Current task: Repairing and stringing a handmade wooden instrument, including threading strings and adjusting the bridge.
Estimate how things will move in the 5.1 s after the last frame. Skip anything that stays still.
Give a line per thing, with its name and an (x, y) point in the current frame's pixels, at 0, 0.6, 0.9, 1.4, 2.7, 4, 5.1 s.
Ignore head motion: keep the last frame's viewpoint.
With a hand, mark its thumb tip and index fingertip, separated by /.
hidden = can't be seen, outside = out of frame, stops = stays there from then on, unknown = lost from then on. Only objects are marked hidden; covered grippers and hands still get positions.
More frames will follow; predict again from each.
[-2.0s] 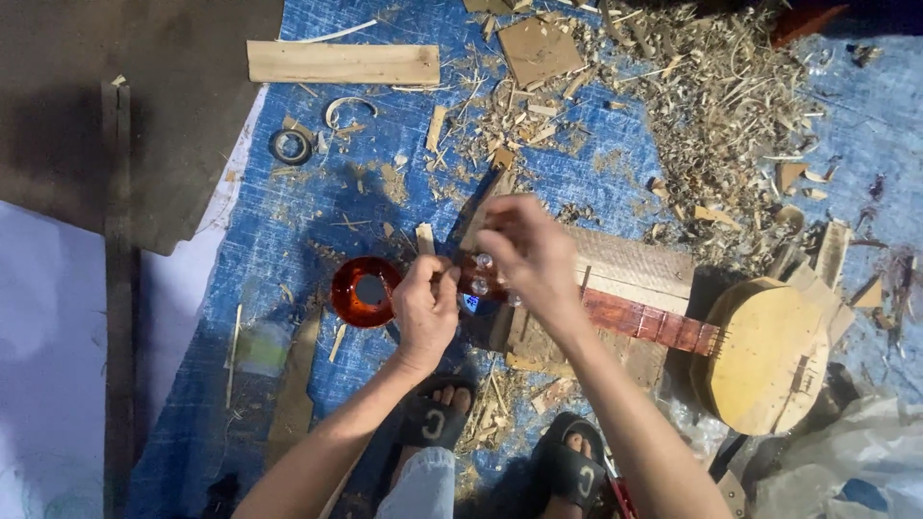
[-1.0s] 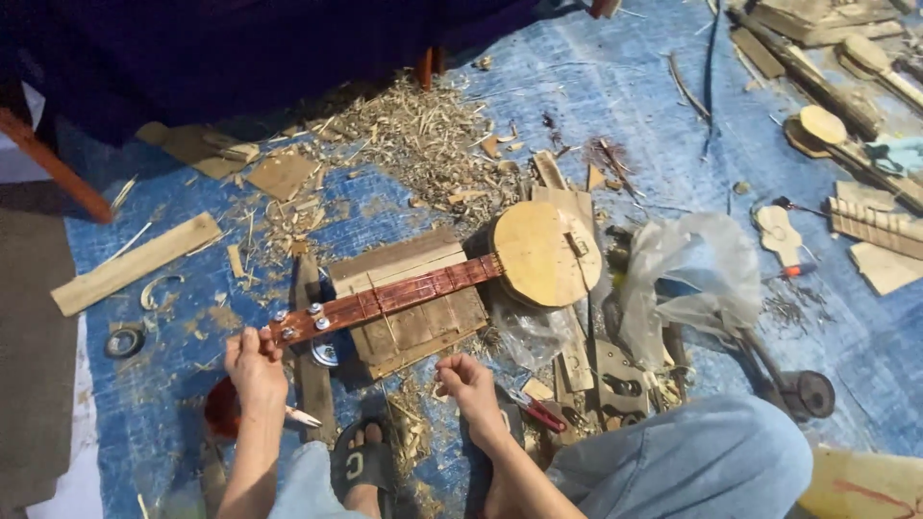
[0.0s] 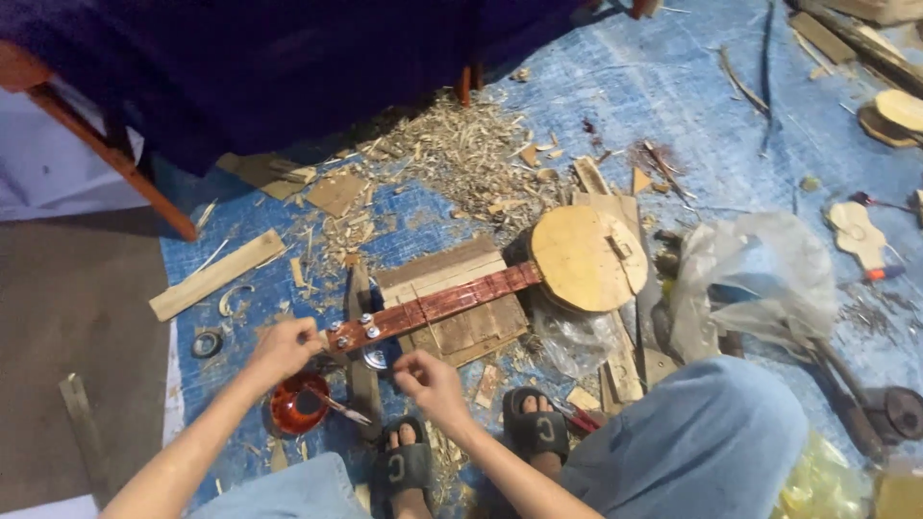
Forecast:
left hand: (317, 346)/(308, 349) (335, 332)/(326, 336) (335, 341)/(337, 349) (344, 344)/(340, 342) (337, 330)/(345, 345) (336, 333)/(341, 335) (341, 335)/(335, 334)
right hand: (399, 379)/(396, 371) (330, 336)/(327, 335) (326, 332)/(321, 328) (333, 325)/(337, 312) (356, 328)/(361, 326) (345, 320)/(349, 317) (356, 318)/(350, 318)

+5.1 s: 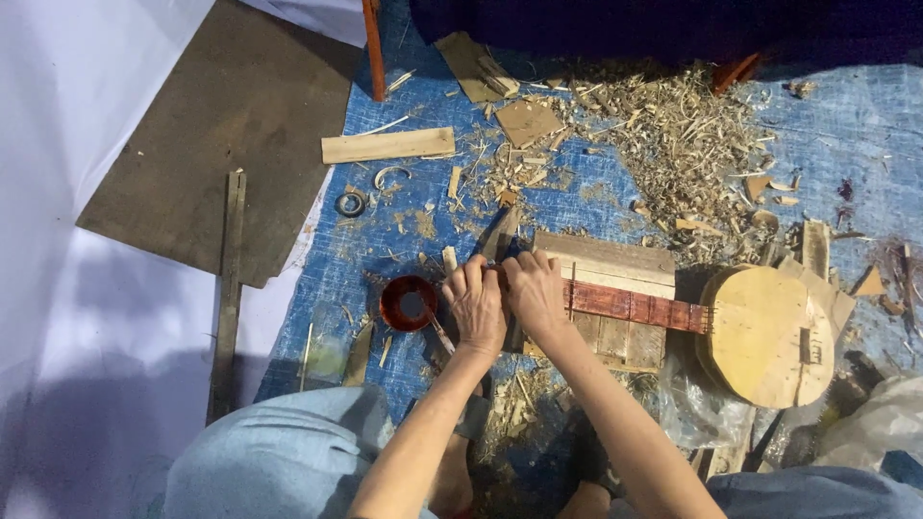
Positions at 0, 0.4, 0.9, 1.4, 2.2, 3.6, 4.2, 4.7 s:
left hand: (497, 282)/(496, 280) (498, 288)/(491, 294) (498, 290)/(487, 296) (494, 286)/(492, 287) (501, 285)/(499, 289) (449, 271)/(453, 264) (433, 266)/(430, 263) (420, 301)/(453, 288)
right hand: (517, 274)/(510, 270) (512, 269)/(510, 270) (514, 276)/(511, 282) (512, 283)/(509, 283) (511, 285)/(512, 287) (516, 309)/(523, 275) (521, 312)/(527, 258) (833, 365)/(842, 359)

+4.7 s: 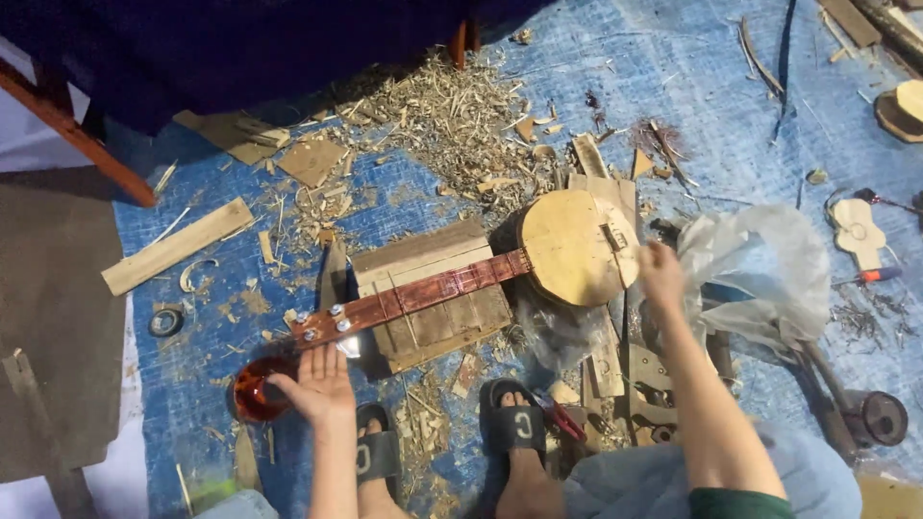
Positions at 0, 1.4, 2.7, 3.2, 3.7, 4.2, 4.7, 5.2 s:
wooden banjo-like instrument with red neck and round yellow body: (502, 267) (499, 280) (492, 306) (486, 315) (496, 321) (472, 280) (459, 272) (456, 275)
left hand: (267, 383)/(310, 348) (232, 357)/(258, 319) unknown
right hand: (642, 251)/(649, 241) (681, 267)/(653, 271) (850, 307)/(805, 296) (830, 308)/(801, 286) (781, 287)/(747, 272) (663, 231)/(649, 237) (608, 249)/(613, 254) (623, 233)/(615, 245)

